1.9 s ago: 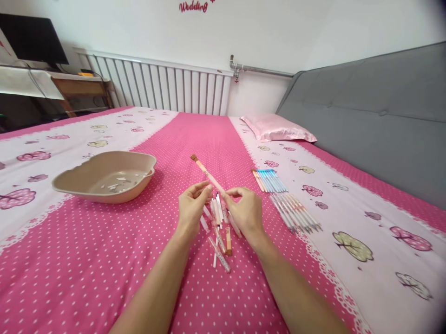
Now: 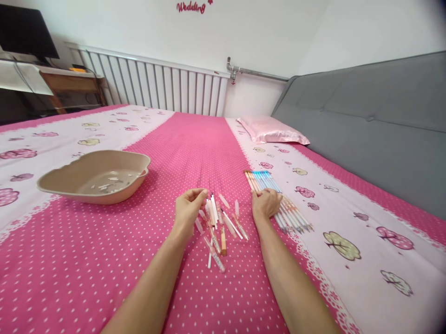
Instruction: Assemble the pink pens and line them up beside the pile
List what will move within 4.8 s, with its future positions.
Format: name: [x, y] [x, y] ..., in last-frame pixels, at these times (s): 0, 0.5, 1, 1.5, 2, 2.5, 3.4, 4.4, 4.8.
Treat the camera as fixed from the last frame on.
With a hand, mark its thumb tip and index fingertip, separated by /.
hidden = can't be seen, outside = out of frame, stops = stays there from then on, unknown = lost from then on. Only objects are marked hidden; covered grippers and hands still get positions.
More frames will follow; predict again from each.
peach pen rear barrel with brown end: [224, 240] [224, 240] [224, 240] [224, 240] [222, 247] [224, 249] [216, 244] [216, 244] [216, 249]
left hand: [210, 189]/[207, 192] [210, 189]/[207, 192] [204, 189]/[201, 192] [209, 213]/[201, 216] [216, 216]/[210, 200] [222, 257]/[216, 231] [208, 223]/[204, 199] [206, 196]/[210, 196] [206, 190]/[211, 190]
right hand: [256, 191]/[257, 194] [256, 192]/[257, 195] [246, 187]/[250, 186] [224, 201]/[229, 200] [220, 204]/[219, 205] [216, 220]/[218, 217] [229, 215]/[226, 198] [217, 194]/[211, 193] [220, 186]/[213, 185]

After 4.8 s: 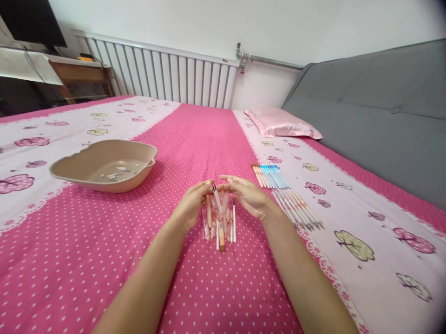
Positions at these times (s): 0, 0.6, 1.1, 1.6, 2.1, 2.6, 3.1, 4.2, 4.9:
left hand: [213, 181]/[217, 181] [221, 197]/[228, 194] [207, 206]/[208, 212] [219, 191]/[220, 205] [205, 174]/[223, 187] [198, 170]/[221, 181] [193, 166]/[209, 177] [208, 176]/[217, 188] [200, 170]/[215, 180]
right hand: [227, 178]/[220, 177] [230, 184]/[225, 184] [232, 198]/[233, 198] [214, 203]/[221, 193] [216, 197]/[217, 184] [221, 192]/[219, 184] [226, 190]/[220, 189] [222, 193]/[219, 184] [226, 185]/[219, 180]

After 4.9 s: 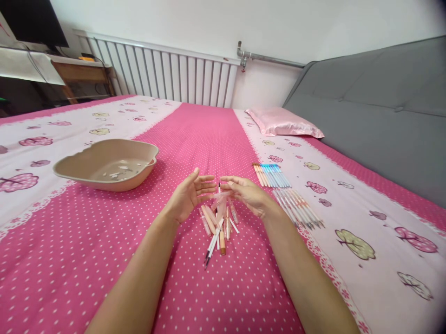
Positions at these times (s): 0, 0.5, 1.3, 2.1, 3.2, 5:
left hand: [200, 168]/[215, 179] [191, 167]/[199, 175] [216, 204]/[212, 207] [206, 195]/[207, 196] [195, 193]/[195, 201] [199, 197]/[198, 200]
right hand: [226, 183]/[219, 179] [230, 185]/[225, 180] [221, 198]/[213, 190] [222, 198]/[217, 197] [236, 199]/[234, 194] [237, 203]/[231, 207]

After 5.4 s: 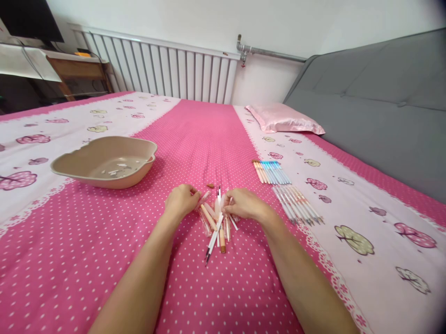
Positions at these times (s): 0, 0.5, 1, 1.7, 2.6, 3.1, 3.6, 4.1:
pale pink pen front barrel: hidden hidden hidden [213, 215] [204, 174] [202, 170] [220, 181] [224, 184]
white pen refill: hidden hidden hidden hidden hidden [226, 178] [260, 154] [253, 152]
left hand: [198, 194]/[197, 199] [201, 201]/[197, 198] [200, 218]/[219, 223] [218, 216]/[213, 218] [211, 176]/[204, 176] [208, 172]/[208, 166] [224, 184]/[226, 185] [229, 186]/[230, 187]
right hand: [227, 210]/[227, 212] [237, 198]/[235, 198] [236, 196]/[232, 192] [237, 192]/[233, 189] [219, 196]/[213, 194] [234, 178]/[227, 169] [251, 153]/[240, 157] [246, 158]/[267, 128]

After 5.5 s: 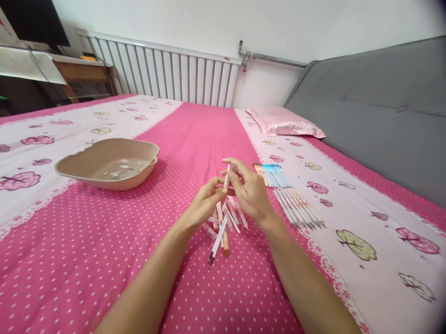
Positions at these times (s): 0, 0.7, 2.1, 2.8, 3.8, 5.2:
pale pink pen front barrel: [226, 185] [199, 176] stops
white pen refill: [228, 173] [199, 162] stops
left hand: [232, 188]/[234, 188] [203, 179]/[204, 177] stops
right hand: [229, 171]/[222, 161] [224, 186]/[220, 176] [235, 198]/[237, 197] [232, 205]/[231, 201] [226, 209]/[215, 209] [241, 188]/[234, 187]

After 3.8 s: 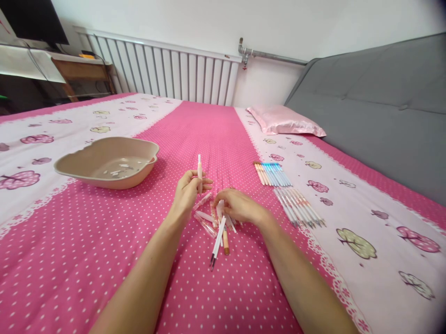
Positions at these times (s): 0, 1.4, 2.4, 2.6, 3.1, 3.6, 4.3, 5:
pale pink pen front barrel: [200, 176] [200, 177] [201, 178] [202, 178] [202, 178] [202, 177] [205, 179] [231, 188]
white pen refill: [199, 162] [200, 162] [201, 163] [201, 163] [201, 163] [201, 163] [204, 164] [235, 177]
peach pen rear barrel with brown end: [226, 240] [226, 240] [226, 240] [226, 240] [226, 240] [227, 241] [223, 227] [250, 155]
left hand: [202, 181]/[205, 178] [202, 181]/[205, 177] [204, 180]/[207, 177] [203, 180]/[207, 177] [204, 181]/[207, 177] [203, 180]/[207, 177] [207, 182]/[210, 178] [231, 196]/[235, 193]
right hand: [226, 207]/[215, 208] [241, 187]/[234, 186] [235, 200]/[240, 205] [231, 208]/[239, 212] [235, 205]/[239, 212] [236, 231]/[228, 235] [224, 232]/[219, 228] [245, 159]/[245, 154]

